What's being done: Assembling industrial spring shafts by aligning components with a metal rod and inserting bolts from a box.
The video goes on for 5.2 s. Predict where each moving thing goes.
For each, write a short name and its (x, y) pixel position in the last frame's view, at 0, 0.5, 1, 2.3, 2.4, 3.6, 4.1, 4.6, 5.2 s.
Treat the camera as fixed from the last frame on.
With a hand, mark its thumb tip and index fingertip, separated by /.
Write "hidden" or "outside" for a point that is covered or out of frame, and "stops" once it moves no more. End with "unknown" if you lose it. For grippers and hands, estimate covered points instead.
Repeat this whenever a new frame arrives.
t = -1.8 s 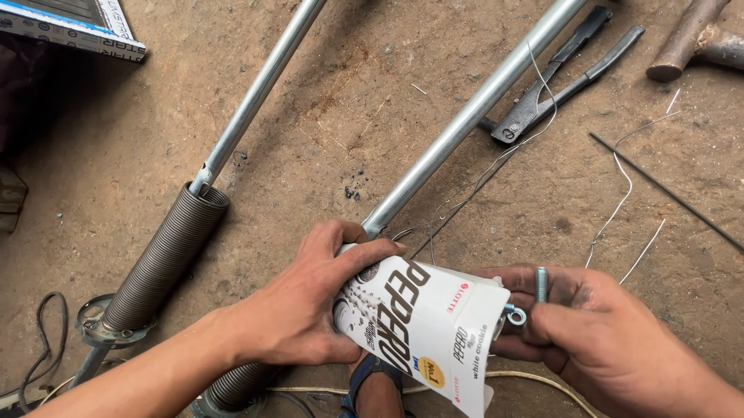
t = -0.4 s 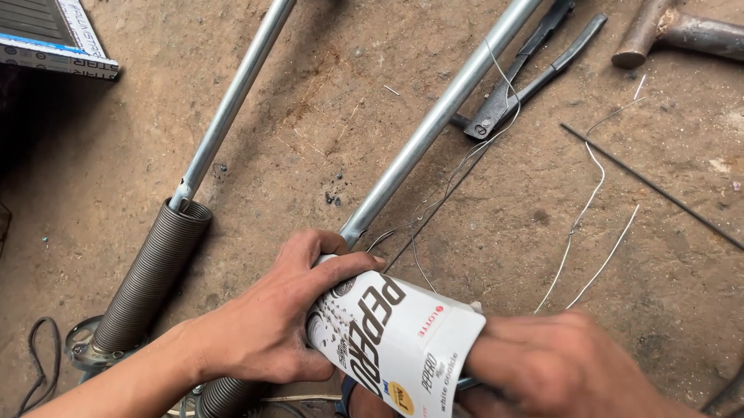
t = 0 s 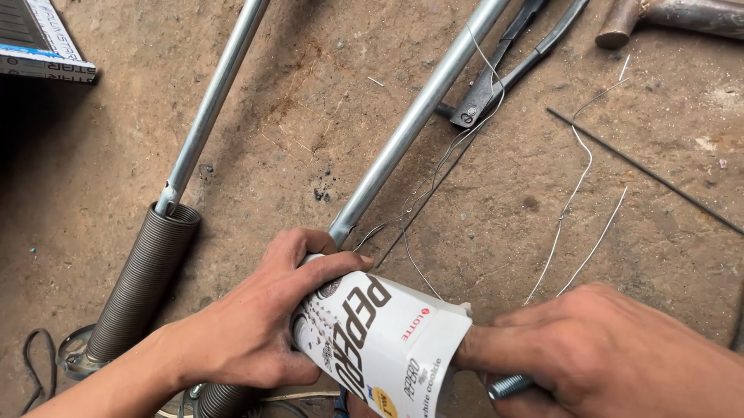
white Pepero pouch: (379, 339) (386, 341) (398, 345) (520, 268) (538, 285) hidden (519, 270) stops
silver bolt: (509, 385) hidden hidden (607, 238) (585, 249) (306, 323) (325, 330) (317, 343) hidden
silver hex nut: hidden hidden hidden (561, 253) (553, 265) hidden hidden hidden (368, 314)
flat silver washer: hidden hidden hidden hidden hidden (262, 338) (273, 345) (284, 352) hidden
left hand: (331, 375)/(364, 261) (344, 380)/(375, 264) (342, 383)/(382, 275) (479, 320)/(464, 245) (489, 324)/(482, 250) (254, 334)/(261, 322) (257, 350)/(252, 328) (291, 363)/(282, 329) (302, 312)/(302, 298)
right hand: (475, 408)/(424, 354) (476, 416)/(475, 397) (469, 417)/(486, 417) (572, 249)/(560, 246) (560, 259)/(554, 256) (309, 330)/(311, 312) (330, 335)/(332, 315) (346, 327)/(348, 313) (347, 327)/(349, 294)

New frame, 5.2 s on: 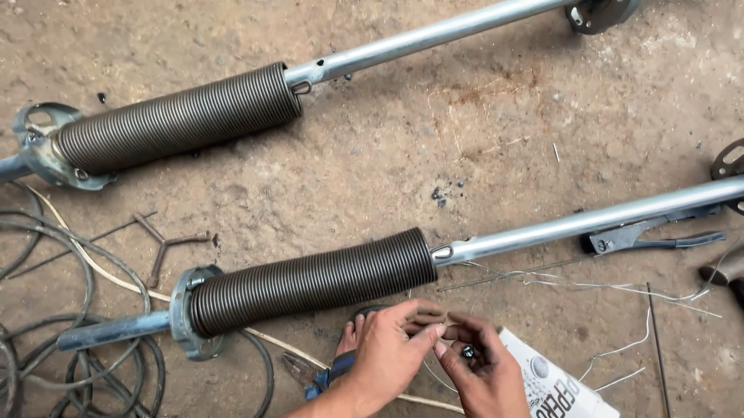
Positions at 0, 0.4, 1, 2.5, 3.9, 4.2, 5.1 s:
silver bolt: hidden hidden (484, 303) (501, 231) (456, 255) (467, 260) (464, 153)
dark coil spring: (314, 283) (314, 283) (355, 184) (328, 244) (329, 236) (336, 237) (327, 217)
long galvanized steel shaft: (593, 221) (593, 221) (593, 221) (588, 189) (576, 196) stops
left hand: (441, 324)/(442, 308) (385, 324)/(376, 329) (425, 264)/(406, 215) (395, 268)/(390, 205) (416, 259)/(402, 200) (431, 223)/(416, 183) (464, 155)/(460, 144)

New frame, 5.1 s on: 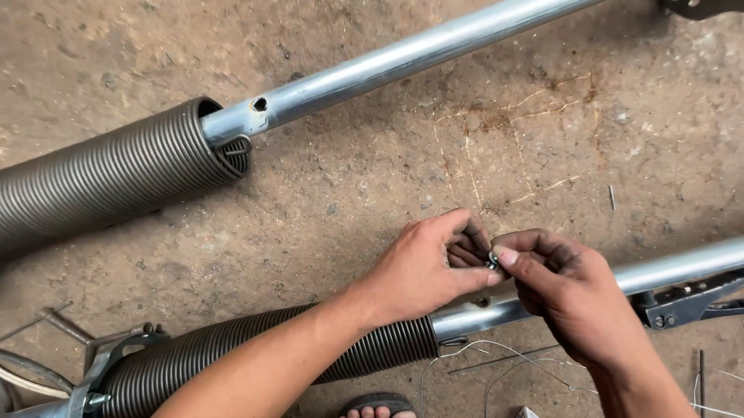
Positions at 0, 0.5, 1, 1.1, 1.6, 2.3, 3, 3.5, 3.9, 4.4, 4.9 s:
silver bolt: (493, 260) (497, 261) (486, 249) (489, 250) (478, 298) (485, 330) (488, 337) (489, 341) (492, 350) (486, 346) (487, 353)
silver hex nut: hidden hidden (541, 291) (573, 309) hidden hidden hidden hidden (429, 413) (429, 413) hidden
flat silver washer: (493, 258) (498, 260) (494, 282) (525, 297) (519, 341) (510, 399) hidden hidden hidden (412, 390) (412, 390)
dark coil spring: (279, 354) (279, 354) (279, 354) (279, 354) (279, 354) (279, 354) (279, 354) (279, 354) (336, 374) (344, 385) (369, 396)
long galvanized steel shaft: (645, 276) (645, 276) (645, 276) (645, 276) (645, 276) (580, 293) (683, 272) (681, 264) (670, 271) (644, 268) (655, 268)
left hand: (498, 282)/(490, 257) (512, 275)/(502, 259) (496, 234)/(482, 242) (489, 235)/(485, 238) (483, 290)/(482, 289) (476, 305)/(487, 304) (508, 335)/(497, 322) (517, 341)/(488, 305) (516, 347)/(497, 322) (515, 349)/(499, 300) (518, 351)/(496, 306)
right hand: (502, 257)/(495, 256) (505, 286)/(506, 258) (491, 304)/(505, 286) (520, 314)/(533, 305) (615, 408)/(586, 395) (522, 397)/(514, 390) (399, 405)/(410, 377) outside/(397, 395) (405, 368)/(418, 336) (402, 362)/(427, 330) (435, 377)/(457, 345)

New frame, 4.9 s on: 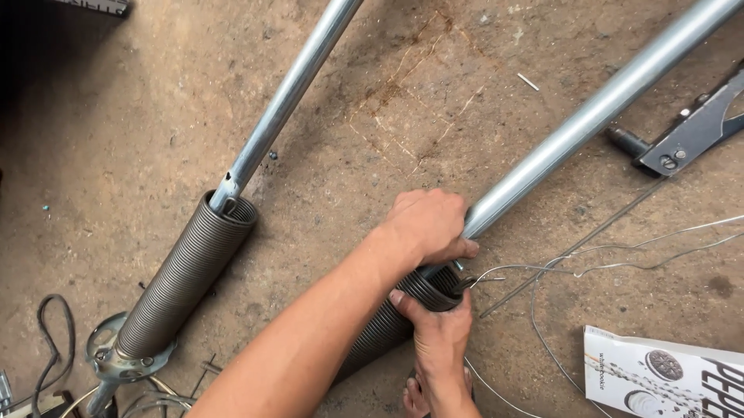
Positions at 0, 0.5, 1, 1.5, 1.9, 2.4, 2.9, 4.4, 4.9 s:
silver bolt: (458, 266) (460, 266) (462, 267) (457, 262) (458, 260) (442, 255) (434, 244) hidden (438, 236)
dark coil spring: (374, 334) (374, 336) (374, 328) (372, 323) (367, 313) stops
long galvanized steel shaft: (599, 113) (603, 109) (598, 114) (599, 117) (563, 153) (550, 138) (538, 128) hidden (602, 70)
left hand: (480, 251)/(453, 224) (478, 251)/(455, 226) (482, 249)/(454, 230) (487, 249)/(452, 229) (493, 246)/(458, 229) (476, 242)/(440, 237) (465, 231)/(442, 233) unknown
right hand: (396, 294)/(432, 270) (388, 295)/(424, 269) (393, 278)/(424, 253) (387, 299)/(421, 270) (451, 353)/(446, 334) (451, 347)/(459, 335) (447, 339)/(455, 328) (479, 170)/(478, 165) (454, 250)/(455, 233)

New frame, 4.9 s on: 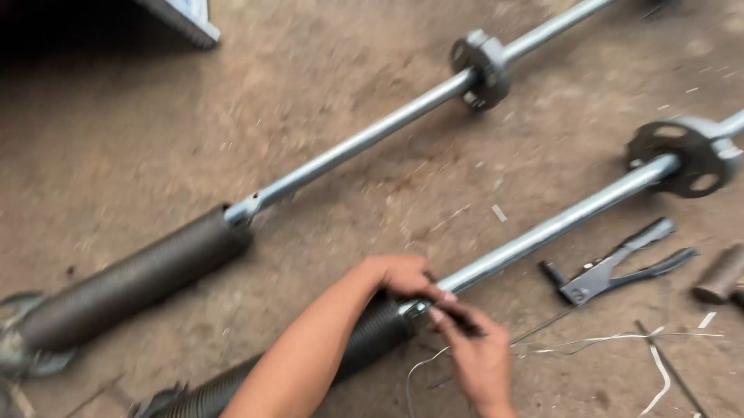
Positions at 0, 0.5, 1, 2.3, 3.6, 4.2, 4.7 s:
left hand: (450, 303)/(429, 303) (448, 303)/(438, 307) (448, 305)/(433, 310) (428, 297)/(421, 305) (442, 299)/(416, 304) (446, 302)/(415, 297) (447, 302)/(418, 301)
right hand: (435, 321)/(437, 308) (422, 325)/(419, 310) (423, 328)/(427, 315) (441, 331)/(428, 328) (416, 322)/(416, 305) (429, 353)/(428, 315) (429, 354)/(431, 305)

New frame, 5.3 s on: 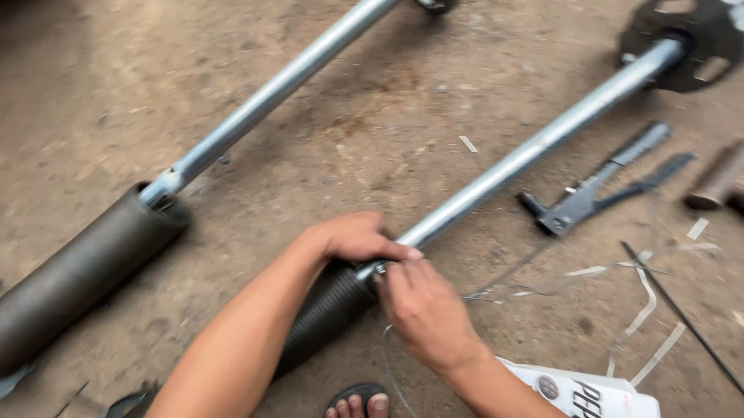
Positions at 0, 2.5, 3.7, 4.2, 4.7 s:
silver hex nut: (380, 269) (405, 314) (405, 314) hidden hidden
long galvanized steel shaft: (535, 149) (484, 177) stops
rusty Y-shaped socket wrench: (106, 409) (106, 409) (106, 409) (106, 409) (178, 354)
left hand: (420, 255)/(378, 262) (316, 365)/(280, 406) outside outside outside
right hand: (381, 279)/(386, 273) (351, 397)/(324, 390) (359, 398)/outside outside (182, 358)/(194, 348)

